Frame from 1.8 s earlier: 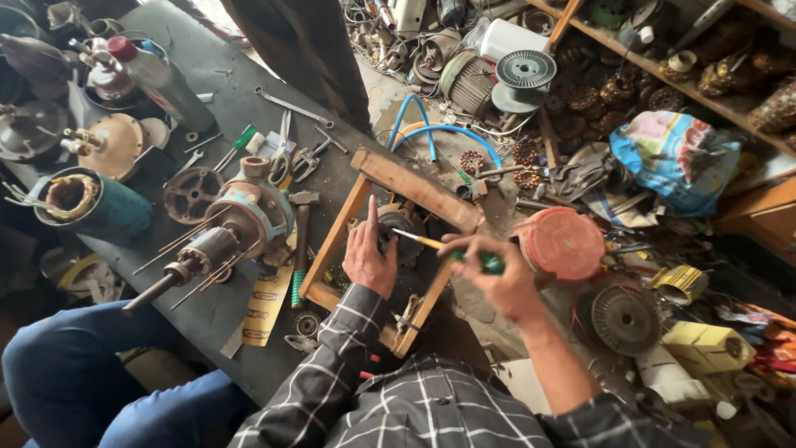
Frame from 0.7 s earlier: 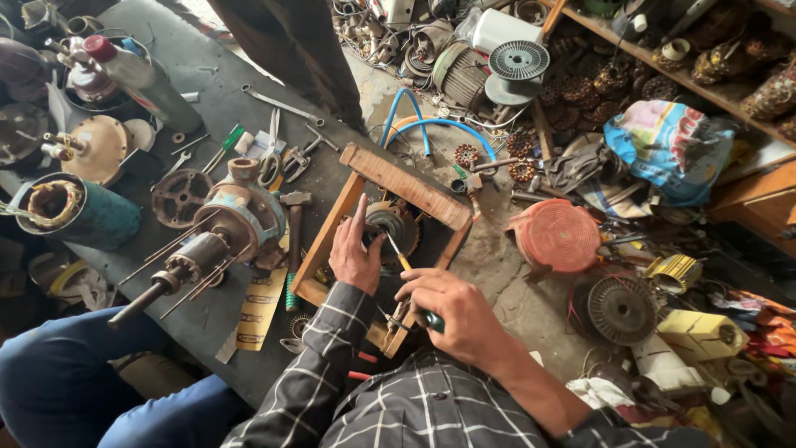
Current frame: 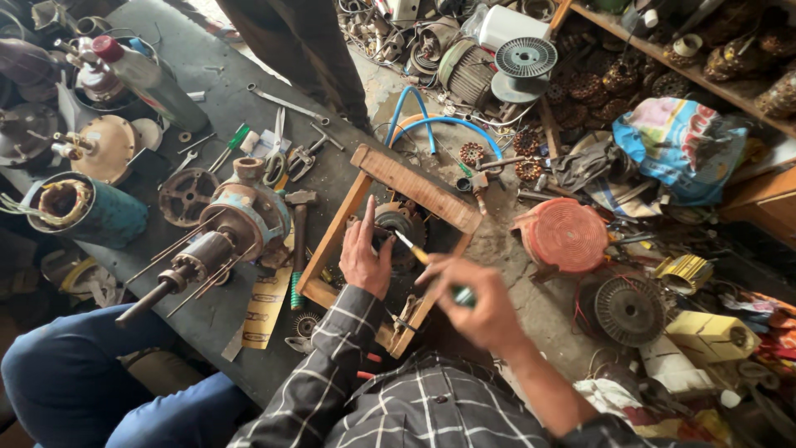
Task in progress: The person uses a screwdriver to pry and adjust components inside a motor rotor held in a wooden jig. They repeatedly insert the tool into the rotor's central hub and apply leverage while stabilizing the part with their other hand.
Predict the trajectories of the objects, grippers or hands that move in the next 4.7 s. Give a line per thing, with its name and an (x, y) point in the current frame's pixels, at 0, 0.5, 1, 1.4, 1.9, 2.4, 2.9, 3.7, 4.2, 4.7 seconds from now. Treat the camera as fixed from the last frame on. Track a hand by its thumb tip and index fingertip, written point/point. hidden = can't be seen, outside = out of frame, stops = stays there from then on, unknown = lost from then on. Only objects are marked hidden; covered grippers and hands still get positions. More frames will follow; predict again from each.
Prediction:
green-handled screwdriver: (434, 268) (431, 272) (424, 277) (451, 251) (457, 250) (454, 256) (433, 267) (420, 280) (427, 275) (441, 259)
left hand: (392, 244)/(367, 198) (390, 236)/(365, 192) (385, 238)/(358, 193) (387, 239)/(363, 197) (387, 241)/(353, 197) (384, 240)/(350, 196) (385, 242)/(354, 198) (385, 240)/(352, 198) (387, 238)/(348, 197) (382, 236)/(344, 198)
right hand: (440, 293)/(443, 301) (456, 311)/(461, 313) (447, 320)/(449, 320) (457, 267)/(473, 280) (475, 261)/(500, 267) (474, 265)/(475, 260) (431, 290)/(449, 300) (440, 322)/(446, 322) (443, 309)/(446, 314) (445, 278)/(462, 288)

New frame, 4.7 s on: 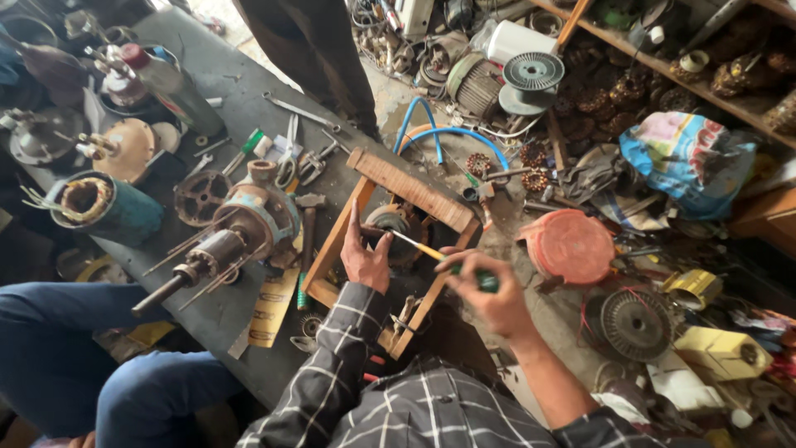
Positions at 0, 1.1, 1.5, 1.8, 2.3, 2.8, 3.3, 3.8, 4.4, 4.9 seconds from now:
green-handled screwdriver: (445, 260) (444, 260) (440, 265) (438, 270) (449, 270) (433, 276) (433, 283) (438, 276) (441, 269) (459, 252)
left hand: (388, 238)/(352, 201) (396, 242)/(361, 203) (394, 243)/(368, 201) stops
right hand: (449, 279)/(466, 289) (449, 277)/(461, 289) (446, 287)/(453, 295) (454, 302)/(462, 305) (457, 296)/(469, 305) (441, 306)/(439, 310) (451, 324)/(454, 321) (444, 308)/(451, 311) (446, 295)/(453, 301) (474, 267)/(501, 269)

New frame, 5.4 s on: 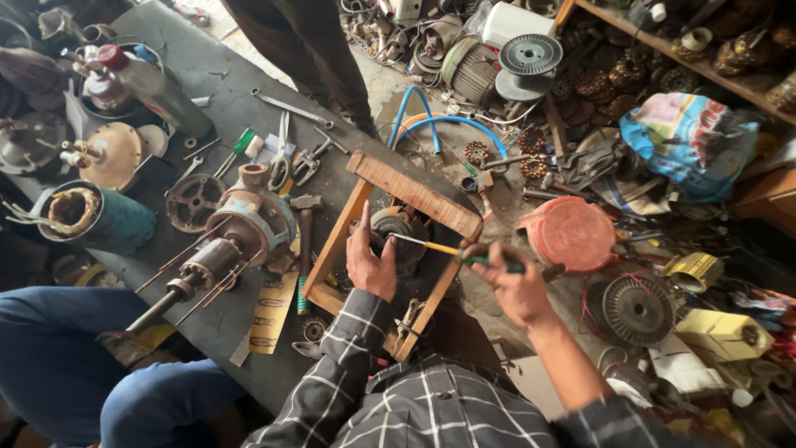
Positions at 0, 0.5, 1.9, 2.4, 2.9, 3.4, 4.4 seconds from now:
green-handled screwdriver: (458, 253) (432, 282) (459, 272) (452, 268) (423, 241) (411, 243) (444, 277)
left hand: (393, 243)/(361, 202) (395, 248)/(368, 202) (389, 242)/(364, 203) (405, 258)/(350, 213) (412, 261)/(347, 212) stops
right hand: (475, 263)/(472, 257) (454, 327)/(458, 326) (476, 286)/(499, 291) (458, 293)/(462, 294) (416, 254)/(411, 236) (391, 253)/(395, 238) (447, 291)/(444, 277)

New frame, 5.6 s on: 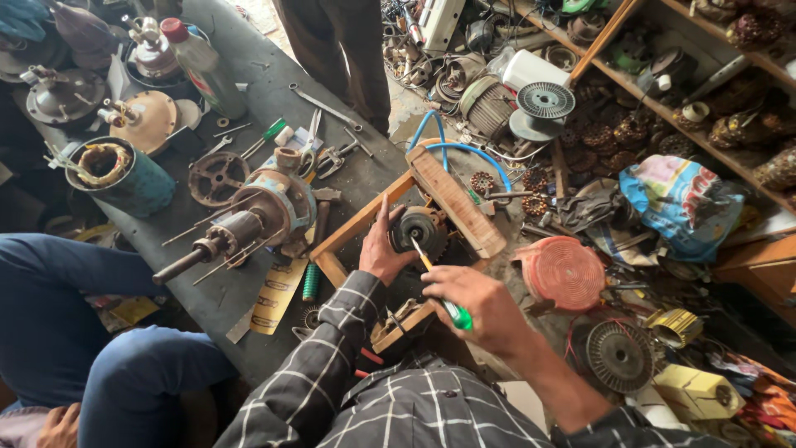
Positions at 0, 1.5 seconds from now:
green-handled screwdriver: (438, 279) (450, 293)
right hand: (437, 308)/(431, 291) (456, 330)/(443, 325)

